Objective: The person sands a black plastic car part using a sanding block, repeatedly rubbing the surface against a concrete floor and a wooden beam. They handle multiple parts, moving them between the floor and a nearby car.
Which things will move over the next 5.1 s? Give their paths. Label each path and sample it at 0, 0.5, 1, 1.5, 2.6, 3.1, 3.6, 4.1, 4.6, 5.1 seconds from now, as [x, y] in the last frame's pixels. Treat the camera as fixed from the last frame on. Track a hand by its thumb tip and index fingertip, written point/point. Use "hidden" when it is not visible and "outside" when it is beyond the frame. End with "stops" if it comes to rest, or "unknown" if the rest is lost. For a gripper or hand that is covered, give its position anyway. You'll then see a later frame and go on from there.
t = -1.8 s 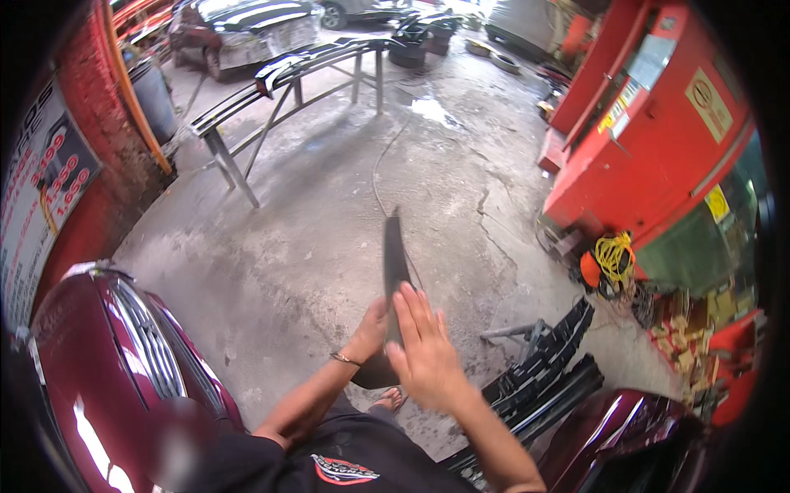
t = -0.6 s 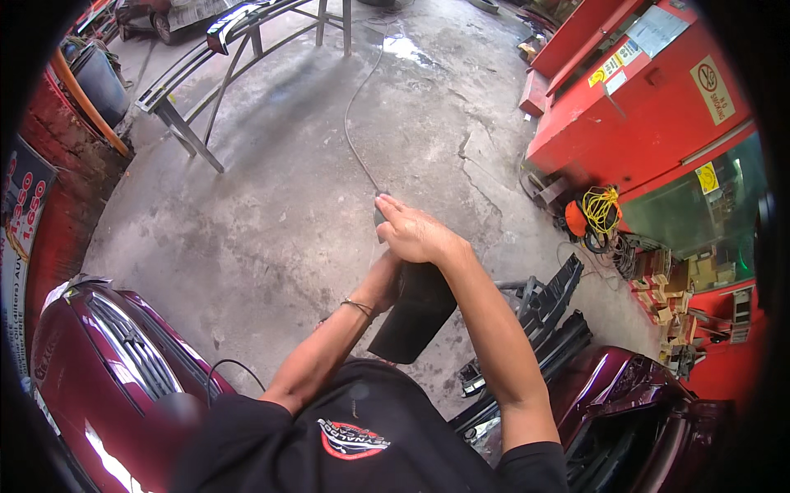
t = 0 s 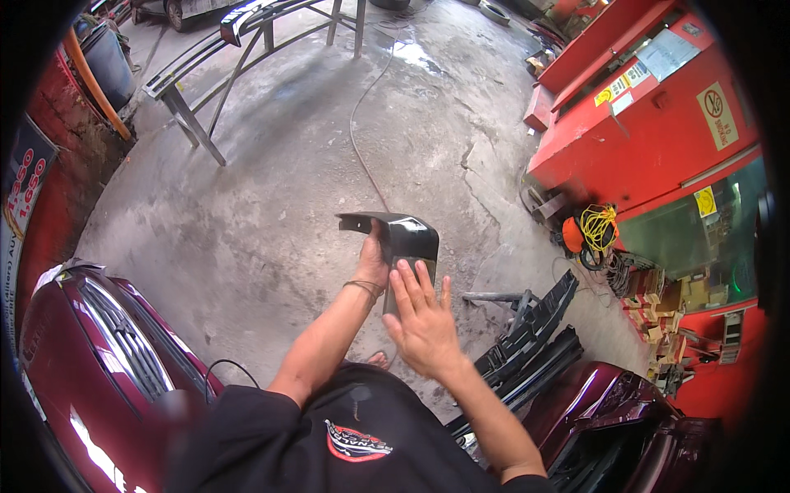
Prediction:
black plastic mud flap: [407, 240] [398, 248] [384, 244] [388, 247] [393, 246] [403, 251] [422, 283] [420, 281] [430, 279] [315, 246]
sandpaper-wrapped sanding block: [401, 277] [400, 285] [399, 292] [399, 300] [427, 274] [480, 290] [470, 325] [466, 329] [471, 326] [416, 236]
small gray rag: hidden hidden hidden hidden hidden [413, 294] [418, 337] [412, 341] [421, 342] hidden
left hand: [376, 216]/[408, 222] [380, 234]/[403, 242] [364, 227]/[391, 231] [347, 219]/[381, 221] [377, 232]/[401, 234] [408, 253]/[418, 254] [429, 288]/[440, 290] [422, 288]/[435, 292] [432, 282]/[445, 290] [318, 249]/[333, 246]
right hand: [390, 317]/[399, 274] [406, 276]/[416, 236] [397, 277]/[403, 236] [382, 337]/[389, 298] [432, 266]/[437, 250] [509, 289]/[486, 274] [447, 334]/[463, 322] [437, 342]/[461, 320] [440, 341]/[469, 312] [397, 240]/[413, 227]

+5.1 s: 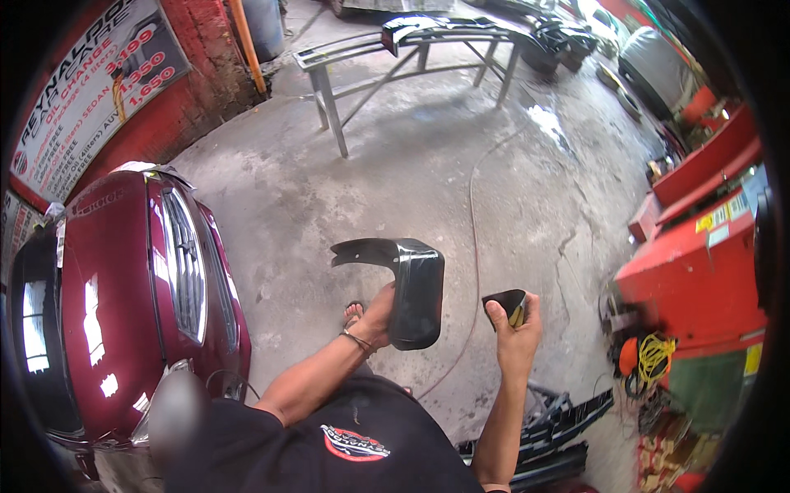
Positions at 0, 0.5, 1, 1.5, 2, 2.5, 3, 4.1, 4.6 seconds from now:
black plastic mud flap: [416, 277] [339, 173] [341, 108] [279, 77] [248, 74] [239, 53] [233, 51] [229, 58] [243, 65]
sandpaper-wrapped sanding block: [506, 307] [346, 174] [319, 131] [324, 81] [234, 37] [236, 26] [242, 45] [239, 53] [252, 60]
small gray rag: hidden hidden hidden [318, 88] [232, 45] [233, 33] hidden hidden hidden
left hand: [418, 281]/[431, 284] [341, 182]/[356, 184] [341, 114]/[350, 121] [278, 78]/[286, 83] [247, 73]/[252, 72] [240, 51]/[245, 50] [233, 51]/[238, 49] [225, 58]/[228, 60] [241, 66]/[244, 67]
right hand: [490, 304]/[507, 298] [348, 187]/[350, 162] [353, 123]/[335, 123] [322, 78]/[319, 80] [225, 41]/[230, 45] [230, 28]/[233, 32] [237, 43]/[241, 49] [236, 54]/[237, 56] [249, 61]/[249, 64]

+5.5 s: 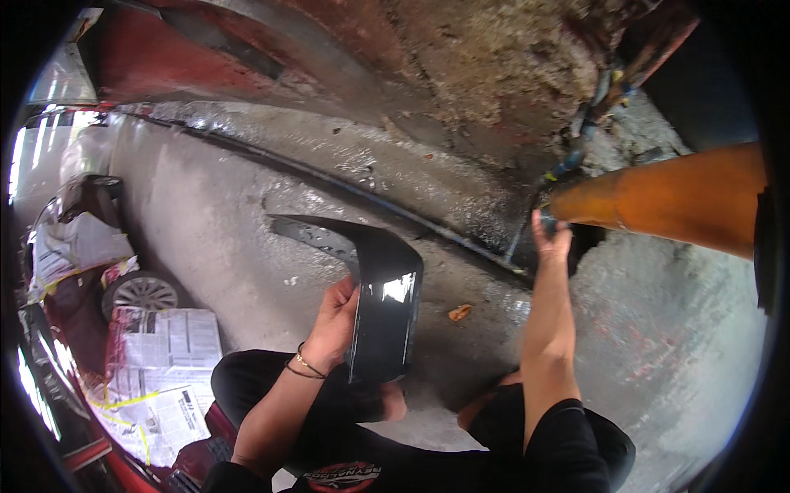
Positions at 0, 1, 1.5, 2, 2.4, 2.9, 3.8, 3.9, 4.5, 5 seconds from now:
black plastic mud flap: [385, 274] [467, 187] [544, 228] [448, 178] [466, 195] [482, 194] [497, 188] [518, 196] [493, 169] [510, 172]
sandpaper-wrapped sanding block: [548, 222] [477, 251] [575, 289] [535, 256] [499, 230] [452, 272] hidden hidden hidden hidden
left hand: [366, 284]/[381, 284] [458, 191]/[472, 201] [547, 260]/[564, 262] [472, 222]/[512, 217] [499, 235]/[511, 242] [472, 209]/[493, 216] [515, 221]/[528, 230] [532, 227]/[544, 221] [510, 205]/[528, 209] [527, 214]/[538, 201]
right hand: [561, 218]/[557, 209] [427, 310]/[451, 254] [524, 338]/[559, 289] [456, 287]/[492, 225] [454, 293]/[481, 232] [423, 313]/[451, 252] [490, 367]/[523, 281] [490, 396]/[536, 293] unknown

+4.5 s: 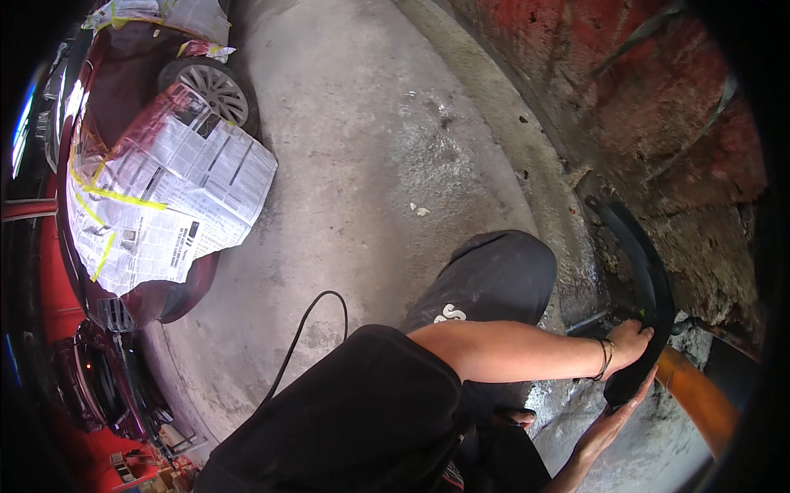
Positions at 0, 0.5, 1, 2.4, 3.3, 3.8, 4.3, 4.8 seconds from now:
black plastic mud flap: [654, 302] [657, 311] [654, 310] [654, 321] [621, 246] [599, 210] [634, 334] [620, 333]
sandpaper-wrapped sanding block: hidden hidden hidden hidden hidden hidden [643, 449] [623, 399]
left hand: [649, 330]/[646, 334] [650, 340]/[651, 335] [648, 335]/[648, 339] [656, 338]/[651, 350] [633, 244]/[627, 250] [627, 233]/[622, 235] [641, 330]/[646, 343] [624, 355]/[627, 371]

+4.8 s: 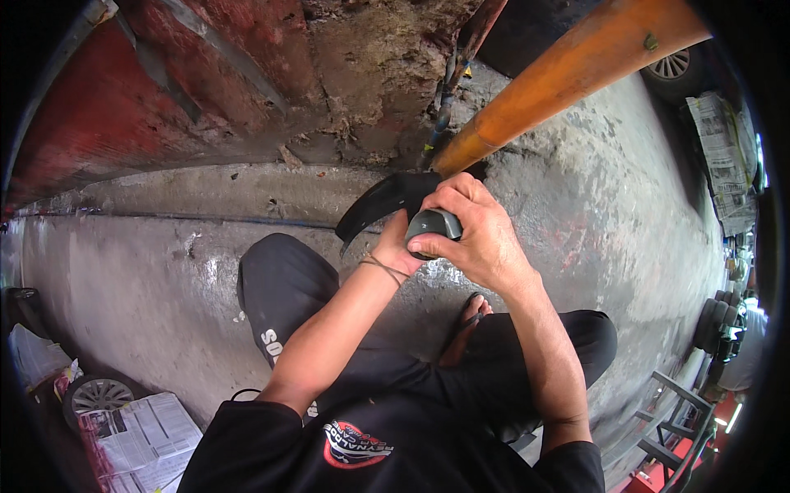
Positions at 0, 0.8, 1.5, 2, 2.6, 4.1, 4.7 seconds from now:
black plastic mud flap: [393, 197] [400, 171] [435, 210] [397, 212] [400, 188] [446, 266] [421, 271]
sandpaper-wrapped sanding block: [433, 228] [421, 235] [460, 171] [431, 230] [397, 236] [412, 153] [437, 207]
left hand: [420, 199]/[444, 198] [404, 179]/[421, 178] [426, 218]/[432, 231] [400, 178]/[409, 182] [393, 183]/[407, 189] [434, 208]/[441, 215] [416, 238]/[417, 245]
right hand: [426, 246]/[441, 208] [425, 275]/[420, 224] [444, 177]/[445, 164] [413, 233]/[428, 209] [405, 284]/[394, 234] [401, 181]/[421, 148] [452, 194]/[434, 189]

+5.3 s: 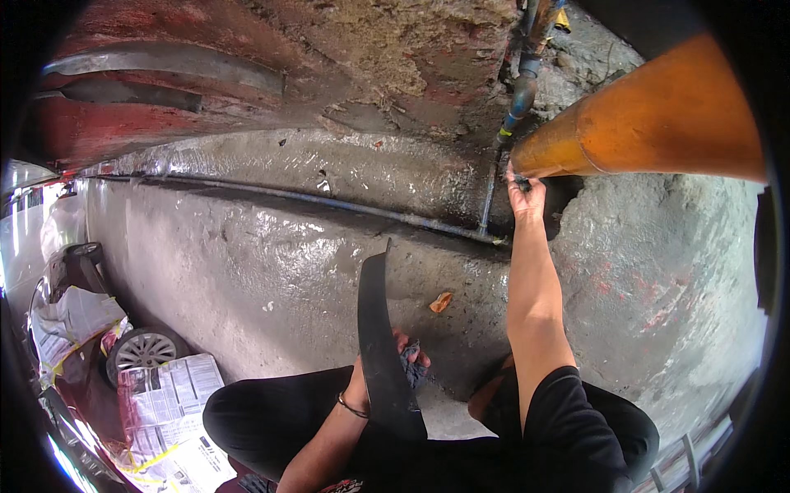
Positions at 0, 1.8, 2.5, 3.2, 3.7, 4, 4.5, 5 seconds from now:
black plastic mud flap: [383, 364] [445, 210] [484, 304] [469, 286] [433, 296] [451, 276] [396, 260] [358, 342]
sandpaper-wrapped sanding block: [523, 181] [407, 282] [458, 147] [543, 161] [468, 188] [478, 199] [409, 218] [371, 300]
small gray rag: [413, 364] hidden hidden hidden [464, 268] [489, 242] [507, 221] [515, 175]
left hand: [390, 336]/[394, 349] [456, 219]/[469, 233] [487, 249]/[472, 267] [450, 216]/[480, 235] [417, 224]/[455, 223] [427, 211]/[452, 213] [358, 239]/[388, 228] [325, 325]/[355, 309]
right hand: [528, 170]/[524, 158] [402, 306]/[409, 237] [453, 140]/[455, 108] [560, 141]/[543, 114] [476, 176]/[486, 162] [498, 218]/[455, 219] [519, 204]/[498, 205] [535, 159]/[520, 154]

